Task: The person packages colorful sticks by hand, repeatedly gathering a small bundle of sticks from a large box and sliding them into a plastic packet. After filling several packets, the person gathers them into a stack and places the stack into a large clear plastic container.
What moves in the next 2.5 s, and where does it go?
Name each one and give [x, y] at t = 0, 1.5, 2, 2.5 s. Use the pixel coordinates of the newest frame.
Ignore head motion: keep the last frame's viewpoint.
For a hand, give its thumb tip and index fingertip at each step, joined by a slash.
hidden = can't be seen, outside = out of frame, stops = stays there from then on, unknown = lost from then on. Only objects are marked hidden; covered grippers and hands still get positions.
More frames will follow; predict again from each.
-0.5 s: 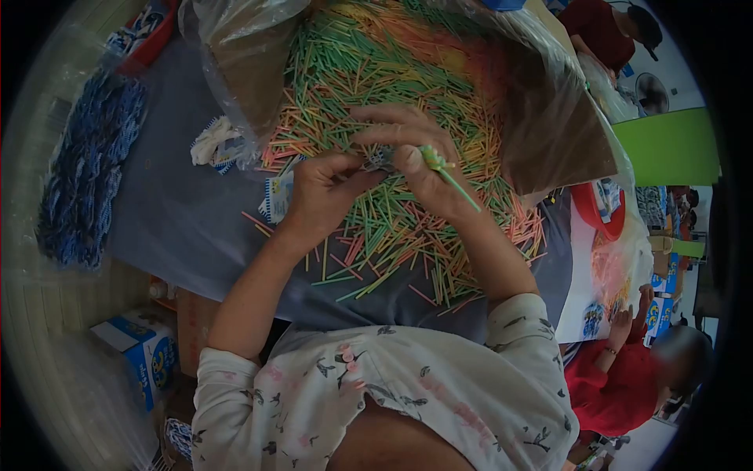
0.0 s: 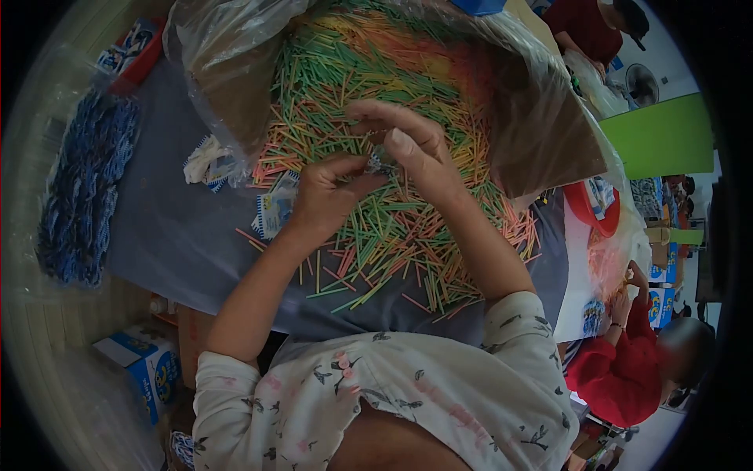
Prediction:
blue and white plastic packet: [376, 159] [185, 241] [184, 251] [184, 251]
left hand: [375, 183]/[374, 175] [185, 240]/[176, 226] [294, 219]/[297, 200] [288, 217]/[288, 204]
right hand: [385, 143]/[342, 129] [455, 72]/[447, 48] [458, 87]/[455, 70] [415, 84]/[403, 84]

